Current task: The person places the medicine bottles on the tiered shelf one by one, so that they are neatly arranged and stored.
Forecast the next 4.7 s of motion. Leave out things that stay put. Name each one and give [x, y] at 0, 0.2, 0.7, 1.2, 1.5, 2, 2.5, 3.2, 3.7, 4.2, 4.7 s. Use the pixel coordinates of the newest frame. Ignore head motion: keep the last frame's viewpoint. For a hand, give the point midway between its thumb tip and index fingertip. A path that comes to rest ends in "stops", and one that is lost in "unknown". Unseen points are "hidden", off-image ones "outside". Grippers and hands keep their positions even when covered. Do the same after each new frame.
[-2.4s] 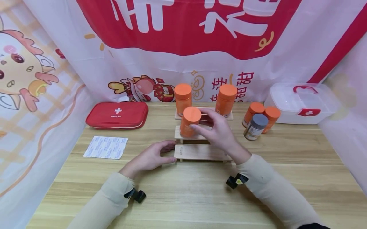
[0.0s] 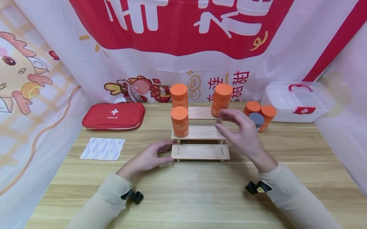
right hand: [215, 119] [222, 119] [241, 120] [259, 123] [263, 123] [256, 123] [252, 121] [252, 122] [252, 122] [253, 121] [256, 120]

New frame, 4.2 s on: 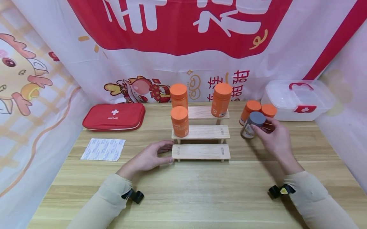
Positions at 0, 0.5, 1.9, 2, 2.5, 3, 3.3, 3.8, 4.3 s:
gray-capped medicine bottle: [253, 125] [254, 124] [246, 119] [244, 119] [230, 120] [224, 120] stops
right hand: [254, 120] [256, 119] [248, 116] [246, 115] [231, 116] [223, 117] stops

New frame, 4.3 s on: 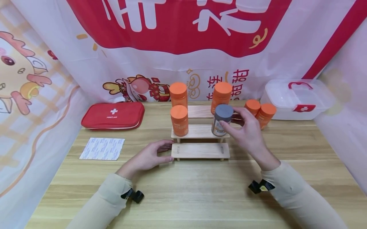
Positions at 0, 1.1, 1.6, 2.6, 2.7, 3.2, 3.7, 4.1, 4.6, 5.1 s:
right hand: [221, 116] [231, 118] [243, 118] [268, 118] [270, 117] [267, 113] stops

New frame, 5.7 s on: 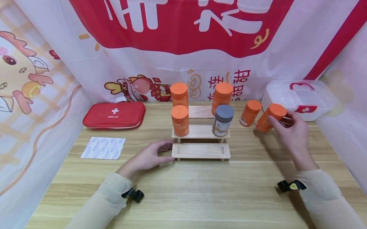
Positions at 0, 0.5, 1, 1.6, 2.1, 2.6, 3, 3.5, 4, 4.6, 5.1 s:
orange medicine bottle: [271, 118] [269, 120] [264, 123] [257, 129] [250, 135] [238, 138] [226, 142] [211, 143] [198, 143] [188, 142] [184, 142]
right hand: [272, 112] [271, 115] [266, 118] [260, 125] [251, 132] [238, 138] [227, 141] [212, 143] [198, 143] [187, 141] [182, 141]

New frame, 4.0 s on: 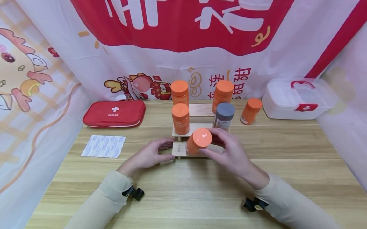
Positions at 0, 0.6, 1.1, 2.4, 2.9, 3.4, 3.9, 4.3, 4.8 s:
orange medicine bottle: [199, 141] [189, 141] [184, 141] [182, 140] stops
right hand: [199, 141] [188, 140] [182, 139] [180, 138] [179, 137] [180, 138] [181, 138] [191, 139] [205, 140]

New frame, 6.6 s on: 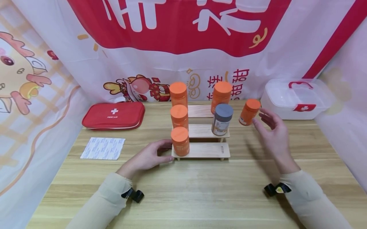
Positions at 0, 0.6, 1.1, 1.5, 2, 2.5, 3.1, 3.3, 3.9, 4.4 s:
orange medicine bottle: [249, 112] [249, 112] [250, 112] [250, 112] [250, 112] [249, 113] [252, 114] [252, 114] [253, 115] [256, 118]
right hand: [254, 113] [257, 108] [251, 106] [249, 106] [249, 106] [250, 107] [252, 107] [253, 107] [254, 109] [257, 113]

